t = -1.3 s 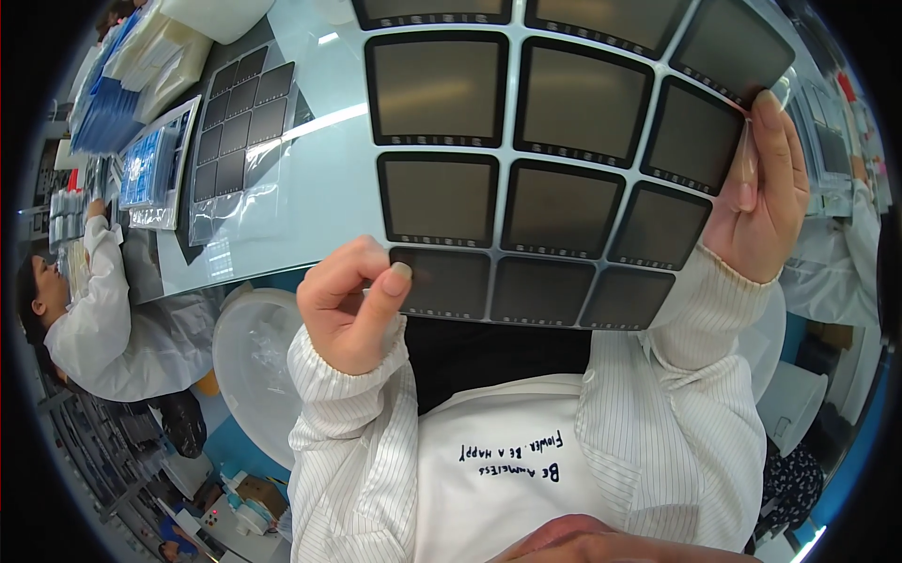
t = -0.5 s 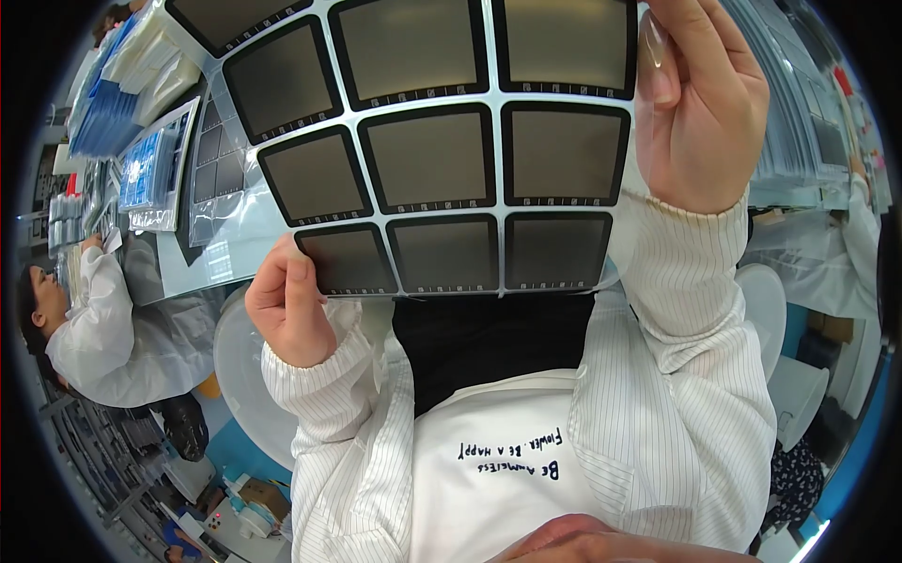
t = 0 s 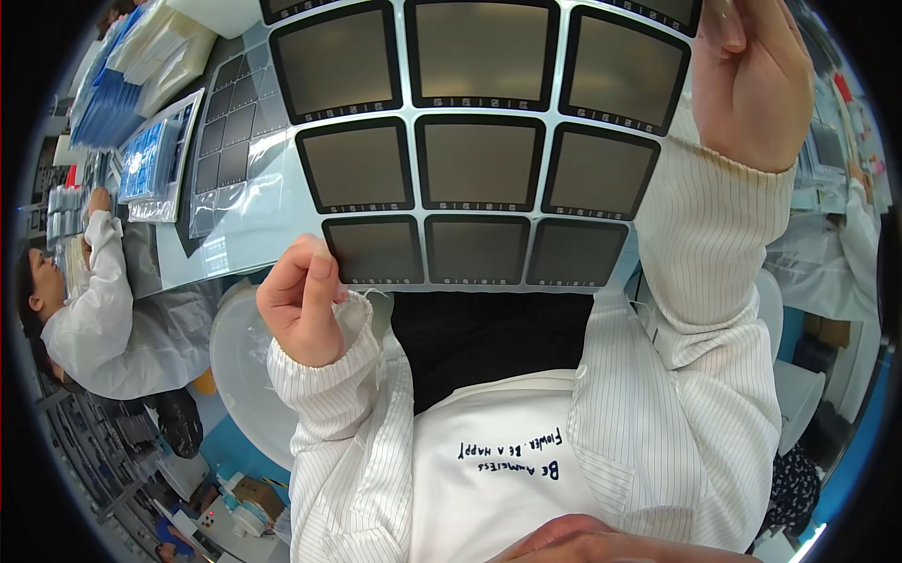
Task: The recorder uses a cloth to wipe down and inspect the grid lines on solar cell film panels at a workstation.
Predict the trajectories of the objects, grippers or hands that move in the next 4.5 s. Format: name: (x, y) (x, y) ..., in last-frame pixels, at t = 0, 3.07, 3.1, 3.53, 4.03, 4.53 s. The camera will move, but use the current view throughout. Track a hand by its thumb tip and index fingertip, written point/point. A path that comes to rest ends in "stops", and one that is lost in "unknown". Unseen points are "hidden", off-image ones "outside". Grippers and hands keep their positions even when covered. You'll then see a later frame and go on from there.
clear sheet of fifteen dark panels: (479, 53) (495, 144) (500, 148) (509, 181) (497, 185) (499, 204)
dark film panel: (476, 249) (498, 238) (501, 240) (511, 259) (499, 258) (501, 273)
left hand: (323, 256)/(336, 262) (345, 259)/(364, 297) (351, 262)/(368, 299) (377, 280)/(388, 318) (373, 279)/(381, 316) (393, 297)/(387, 329)

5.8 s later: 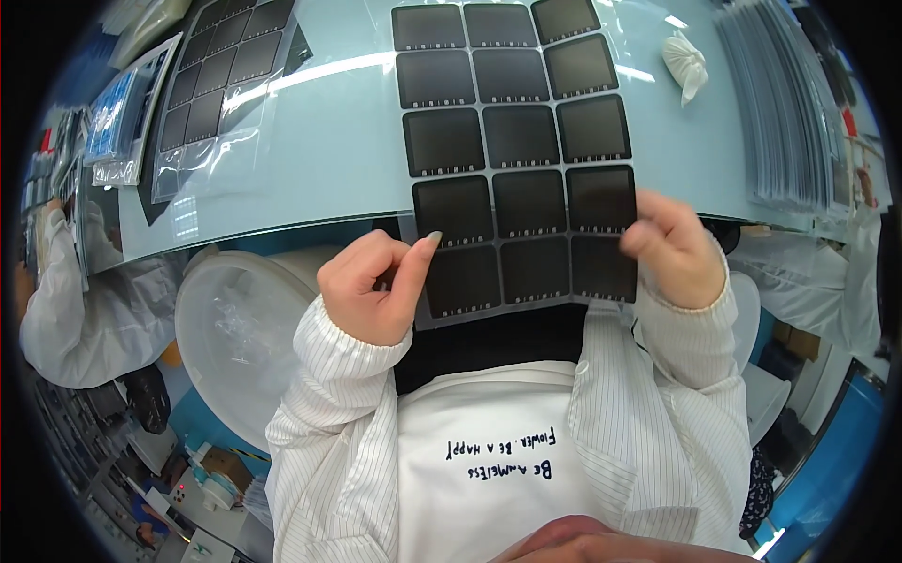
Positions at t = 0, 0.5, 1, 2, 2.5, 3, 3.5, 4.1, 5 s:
clear sheet of fifteen dark panels: (520, 137) (502, 119) (518, 103) (507, 100) (470, 76) stops
dark film panel: (530, 203) (509, 187) (523, 178) (383, 148) (299, 253) hidden hidden hidden hidden
dark film panel: (204, 117) (204, 117) (204, 117) (204, 117) (204, 117) (204, 117) (204, 117) (240, 148) (230, 67)
partly filled clear sheet of dark panels: (216, 73) (216, 73) (216, 73) (216, 73) (216, 73) (216, 73) (226, 69) (262, 99) (208, 97)
left hand: (428, 245)/(405, 270) (504, 221)/(439, 206) (510, 196)/(446, 196) (353, 180)/(347, 210) (278, 271)/(281, 284) (280, 251)/(292, 242) (209, 149)/(153, 141) (215, 193)/(227, 172) (220, 185)/(206, 144)
right hand: (636, 206)/(597, 194) (576, 214)/(548, 188) (581, 204)/(562, 174) (602, 177)/(606, 132) (612, 155)/(641, 102) (676, 153)/(697, 112) (664, 167)/(681, 118) (294, 206)/(271, 152) (248, 22)/(255, 17)

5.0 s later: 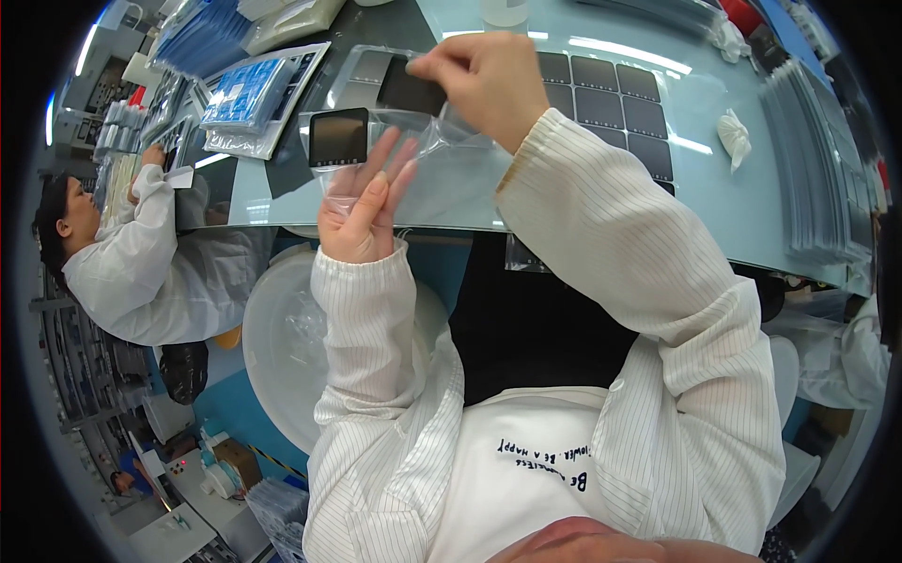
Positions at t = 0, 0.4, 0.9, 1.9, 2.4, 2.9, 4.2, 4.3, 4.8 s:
clear sheet of fifteen dark panels: (603, 139) (603, 139) (603, 139) (620, 110) (619, 113) (619, 113) (619, 113) (619, 113) (616, 123)
dark film panel: (411, 87) (626, 146) (596, 193) (615, 145) (622, 147) (622, 147) (622, 147) (622, 147) (622, 158)
partly filled clear sheet of dark panels: (381, 106) (362, 102) (368, 91) stops
left hand: (379, 182)/(368, 144) (323, 139)/(315, 108) (333, 157)/(228, 165) (503, 157)/(525, 112) (499, 150)/(516, 107) (499, 156)/(506, 106) (522, 201)/(531, 156) (523, 204)/(534, 155) (522, 203)/(541, 142)
right hand: (433, 56)/(435, 53) (657, 153)/(655, 138) (603, 216)/(608, 202) (748, 161)/(760, 146) (716, 143)/(729, 132) (710, 141)/(719, 125) (745, 191)/(757, 161) (735, 217)/(723, 184) (652, 269)/(655, 224)

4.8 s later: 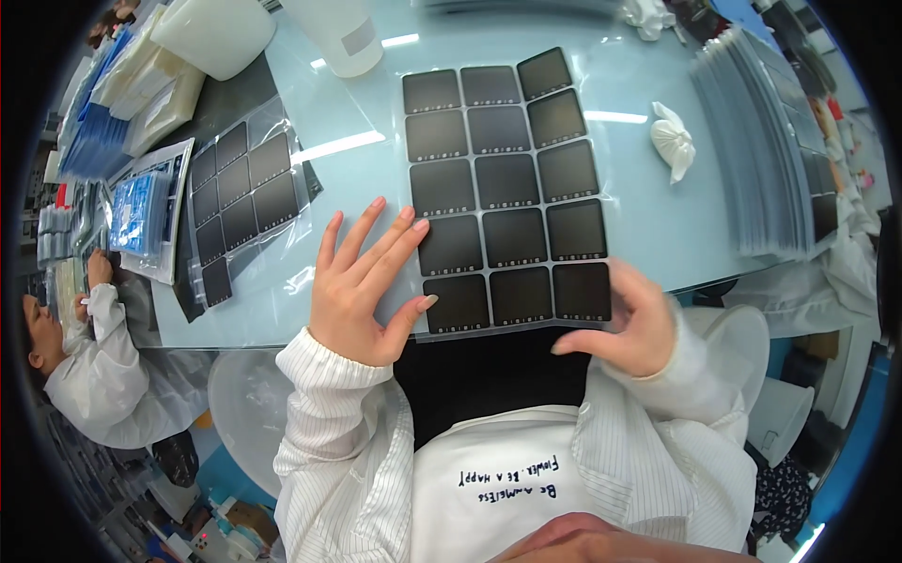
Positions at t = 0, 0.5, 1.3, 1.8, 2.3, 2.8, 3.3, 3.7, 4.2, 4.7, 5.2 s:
clear sheet of fifteen dark panels: (507, 182) (700, 144) (797, 137) (805, 144) stops
dark film panel: (514, 236) (745, 190) hidden hidden hidden hidden hidden hidden hidden hidden hidden
clear sheet of fifteen dark panels: hidden outside outside outside outside (507, 364) (556, 367) (550, 354) (540, 344) (580, 371) (565, 387)
left hand: (415, 297)/(419, 227) (410, 299)/(378, 212) (413, 293)/(387, 222) (346, 289)/(353, 266) (359, 312)/(365, 290) (397, 294)/(363, 227) (478, 300)/(456, 230) (430, 263)/(432, 263) (407, 329)/(395, 328) (462, 366)/(430, 360) (435, 369)/(404, 364)
right hand: (574, 332)/(572, 278) (814, 220)/(827, 200) (849, 224)/(851, 230) (577, 3)/outside outside (590, 367)/(559, 374) (612, 379)/(590, 405) (615, 368)/(598, 386) (678, 302)/(685, 256) (691, 314)/(680, 303) (681, 330)/(670, 321)

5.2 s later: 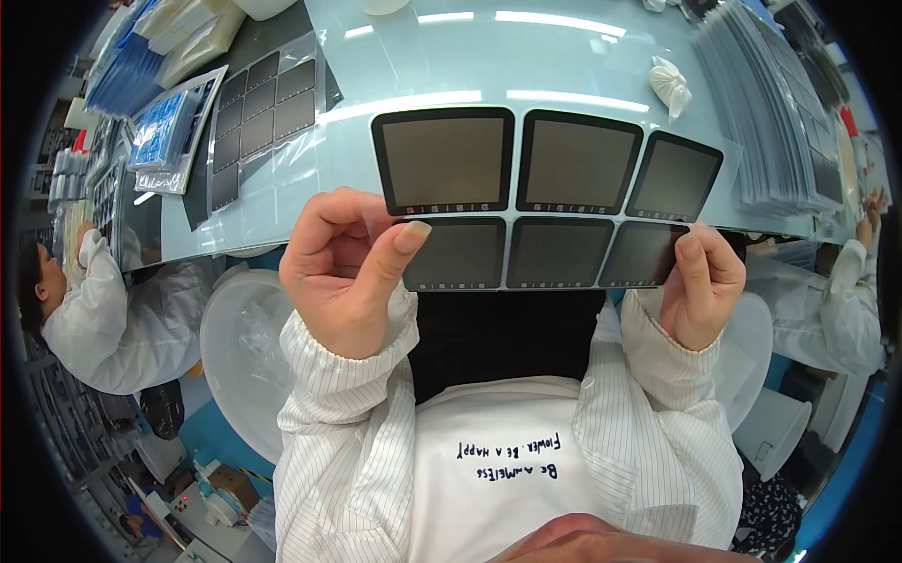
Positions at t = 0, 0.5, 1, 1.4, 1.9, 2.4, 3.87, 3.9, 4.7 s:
clear sheet of fifteen dark panels: (555, 279) (522, 276) (550, 271) (535, 255) (549, 266) (564, 274) (606, 201) (603, 200) (516, 191)
left hand: (417, 227)/(385, 216) (374, 213)/(345, 213) (388, 223)/(382, 214) (376, 235)/(383, 249) (388, 240)/(395, 254) (406, 253)/(411, 268) (422, 260)/(431, 267) (417, 260)/(428, 267) (329, 244)/(350, 239)
right hand: (680, 243)/(668, 236) (665, 245)/(651, 243) (708, 211)/(686, 197) (729, 182)/(721, 142) (736, 186)/(728, 154) (747, 191)/(741, 157) (804, 133)/(789, 88) (804, 133)/(785, 87) (769, 113)/(743, 54)

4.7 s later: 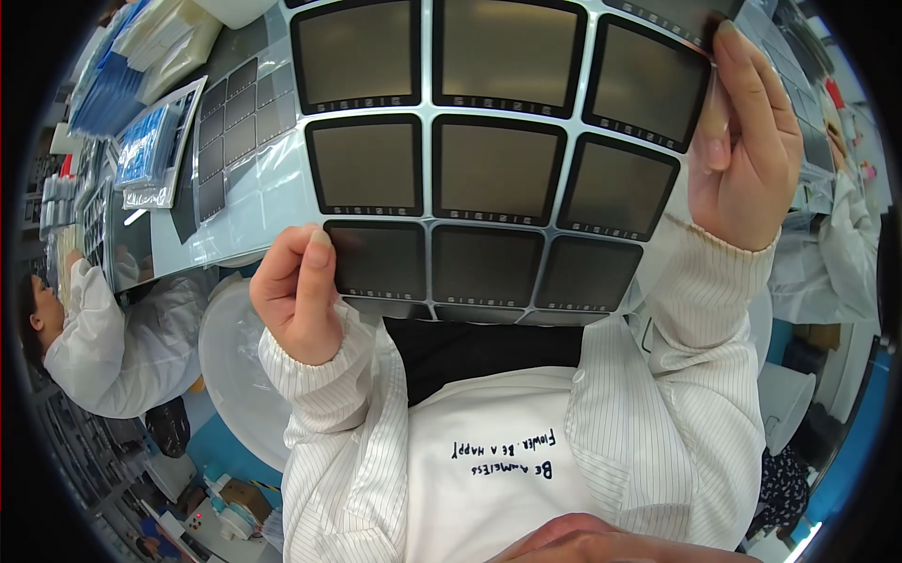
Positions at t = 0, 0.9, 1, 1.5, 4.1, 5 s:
clear sheet of fifteen dark panels: (496, 170) (468, 47) (479, 49) (559, 66) (500, 58) (512, 136)
left hand: (315, 241)/(335, 235) (291, 245)/(317, 230) (302, 242)/(323, 227) (356, 251)/(374, 251) (327, 220)/(347, 238) (375, 238)/(380, 281)

